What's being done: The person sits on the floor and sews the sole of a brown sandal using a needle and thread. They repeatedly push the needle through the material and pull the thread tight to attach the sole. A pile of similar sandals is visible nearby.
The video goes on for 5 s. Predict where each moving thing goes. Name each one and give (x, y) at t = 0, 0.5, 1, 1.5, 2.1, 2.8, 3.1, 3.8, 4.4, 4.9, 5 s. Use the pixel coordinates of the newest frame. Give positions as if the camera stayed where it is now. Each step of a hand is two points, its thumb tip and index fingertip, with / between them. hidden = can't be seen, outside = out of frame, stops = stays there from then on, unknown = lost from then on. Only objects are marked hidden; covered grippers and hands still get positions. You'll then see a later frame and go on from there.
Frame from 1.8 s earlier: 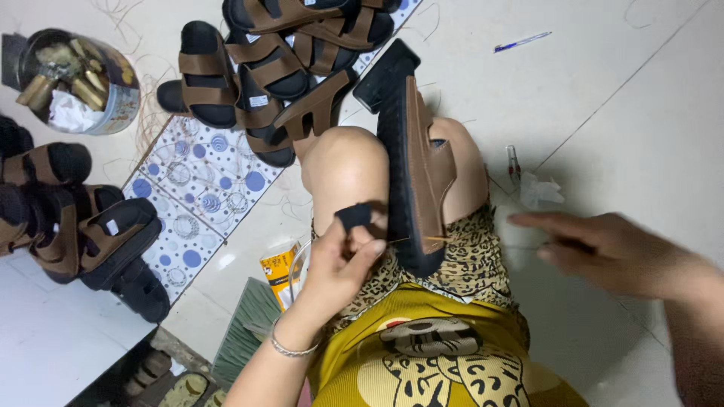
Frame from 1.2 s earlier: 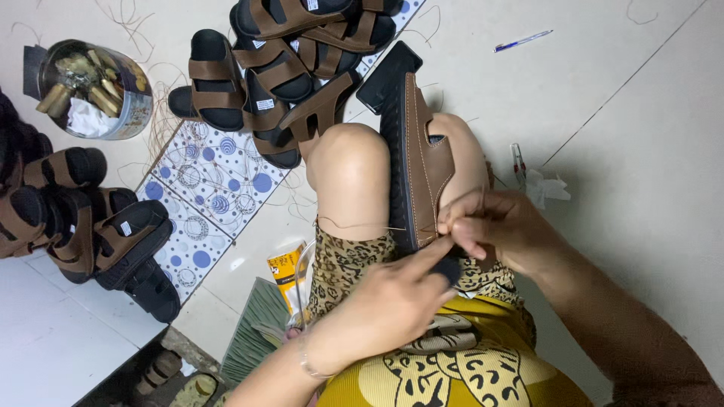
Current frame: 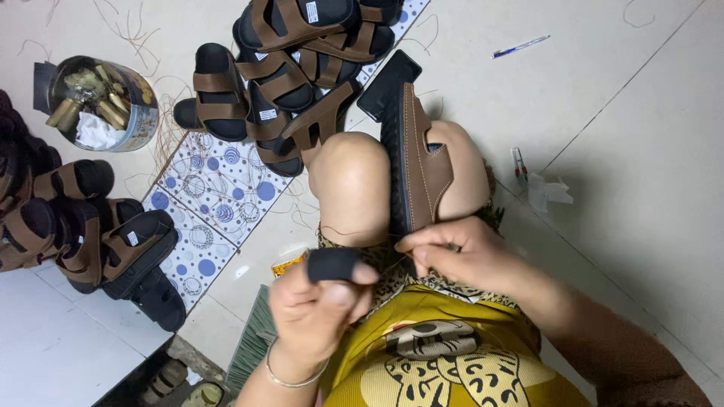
brown sandal with black sole: (419, 181) (419, 180) (419, 180) (419, 180) (420, 175) (417, 170) (421, 168) (430, 160) (438, 191) (432, 203) (432, 200)
sewing awl with needle: (447, 248) (466, 235) (485, 222) (506, 208) (461, 229) (466, 234) (433, 230) (455, 212) (464, 249) (497, 264) (572, 253)
brown thread: (382, 253) (404, 249) (385, 220) (369, 228) (359, 196) (361, 207) (360, 202) (386, 232) (424, 272) (433, 257) (435, 253)
left hand: (351, 289)/(369, 274) (389, 272)/(373, 293) (317, 161)/(327, 151) (274, 174)/(286, 179) (416, 264)/(399, 192) (428, 259)/(408, 215) (423, 256)/(406, 205) (326, 232)/(308, 212) (405, 279)/(410, 274) (419, 271)/(408, 268) (420, 269)/(405, 255)
right hand: (418, 255)/(400, 247) outside/(720, 116) (463, 271)/(447, 266) (490, 188)/(508, 191) (466, 249)/(439, 232) (478, 254)/(438, 232) (440, 235)/(431, 223) (450, 226)/(440, 189) (451, 265)/(442, 228) (499, 266)/(461, 239) (543, 259)/(513, 226)

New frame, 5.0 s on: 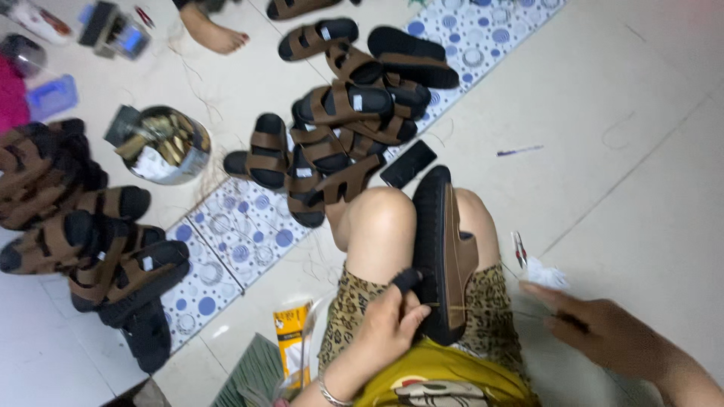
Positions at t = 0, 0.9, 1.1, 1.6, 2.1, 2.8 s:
brown sandal with black sole: (445, 256) (441, 258) (432, 255) (433, 257) (431, 245) (437, 251)
sewing awl with needle: (569, 321) (523, 296) (513, 291) hidden hidden (483, 297)
brown thread: (443, 306) (448, 311) (441, 300) (447, 307) (385, 276) (396, 279)
left hand: (430, 316)/(416, 302) (457, 348)/(425, 274) (446, 347)/(411, 272) (395, 298)/(414, 293) (314, 201)/(326, 192) (359, 262)/(347, 239)
right hand: (543, 324)/(514, 292) (476, 312)/(472, 290) (501, 277)/(497, 278) (529, 281)/(522, 267) (471, 307)/(454, 324) (477, 315)/(462, 282)

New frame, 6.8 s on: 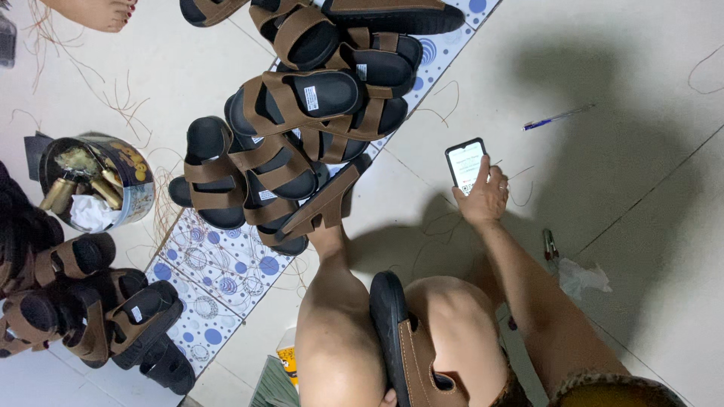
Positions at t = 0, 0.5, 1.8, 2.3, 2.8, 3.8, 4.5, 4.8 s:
brown sandal with black sole: hidden (426, 345) (443, 364) (444, 364) (438, 347) (438, 381) (430, 365) (426, 372)
brown thread: hidden hidden outside outside outside outside outside (413, 389)
black smartphone: (468, 170) (470, 181) (469, 192) stops
right hand: (456, 189)/(486, 157) (465, 190)/(492, 167) outside outside outside outside outside outside

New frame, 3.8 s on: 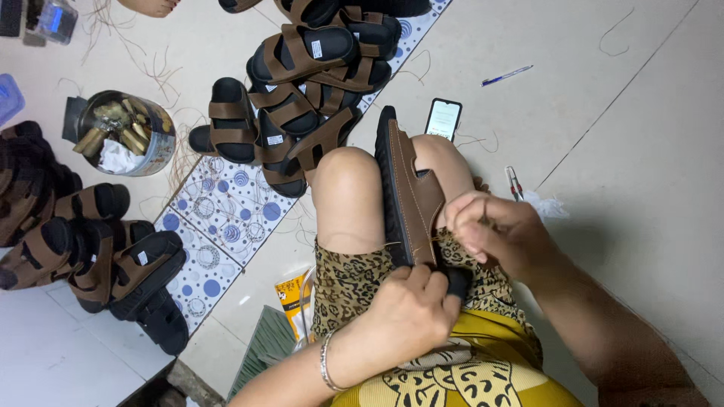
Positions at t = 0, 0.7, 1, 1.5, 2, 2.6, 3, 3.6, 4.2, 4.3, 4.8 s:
sewing awl with needle: (486, 220) (431, 263) hidden hidden hidden (440, 236) (448, 241) (445, 251) (418, 246) (424, 243) (434, 247)
brown thread: (414, 249) (371, 249) (395, 261) (369, 231) (351, 240) (381, 248) (386, 255) (321, 249) (321, 245) (322, 245) (390, 257)
left hand: (443, 299)/(438, 310) (359, 278)/(372, 278) (383, 296)/(359, 317) (266, 168)/(281, 164) (242, 187)/(253, 191) (386, 271)/(372, 212) (405, 278)/(388, 215) (409, 280)/(390, 219) (412, 273)/(391, 211) (413, 273)/(392, 211) (381, 255)/(382, 245)
right hand: (456, 233)/(455, 247) (413, 256)/(403, 249) (674, 125)/(660, 143) (445, 281)/(441, 286) (448, 190)/(456, 231) (444, 256)/(418, 236) (454, 261)/(424, 243) (464, 264)/(421, 249) (423, 246)/(419, 243) (427, 247)/(423, 237) (431, 261)/(421, 232)

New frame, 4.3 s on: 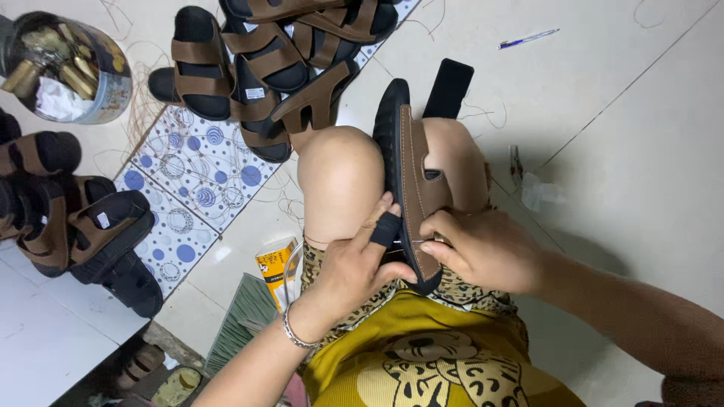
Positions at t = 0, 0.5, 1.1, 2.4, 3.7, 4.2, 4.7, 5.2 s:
sewing awl with needle: (430, 240) (441, 246) (531, 255) hidden (468, 236) (461, 238) (438, 237) (441, 239)
brown thread: (317, 241) (393, 256) (396, 246) (405, 253) (383, 241) (345, 203) (344, 199) (397, 253)
left hand: (418, 277)/(400, 208) (383, 253)/(384, 241) (381, 258)/(368, 243) (378, 292)/(382, 299) (344, 231)/(330, 198) (417, 275)/(396, 213) (350, 228)/(329, 195) (394, 275)/(368, 262)
right hand: (433, 246)/(428, 233) (436, 261)/(429, 229) (509, 261)/(481, 226) (645, 158)/(648, 137) (463, 255)/(439, 228) (478, 257)/(435, 235) (433, 246)/(409, 212) (433, 253)/(423, 213)

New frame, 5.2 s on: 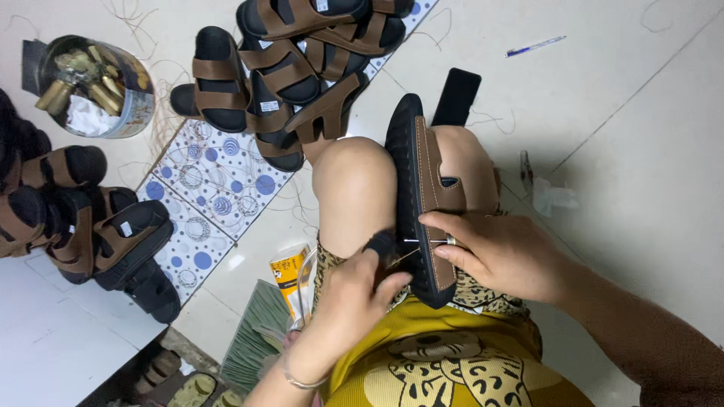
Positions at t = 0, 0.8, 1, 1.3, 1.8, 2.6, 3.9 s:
sewing awl with needle: (448, 241) (579, 240) (494, 242) (496, 222) (457, 263) (494, 262) (468, 227)
brown thread: (405, 256) (408, 240) (391, 237) (376, 229) (376, 232) (412, 242) (398, 242)
left hand: (402, 277)/(377, 265) (366, 240)/(363, 229) (325, 221)/(308, 199) (445, 291)/(440, 305) (427, 357)/(412, 336) (349, 216)/(372, 238) (420, 272)/(396, 189)
right hand: (441, 255)/(429, 216) (545, 249)/(515, 205) (470, 253)/(455, 238) (471, 231)/(464, 244) (422, 270)/(406, 259) (479, 250)/(469, 250) (462, 243)/(436, 224)

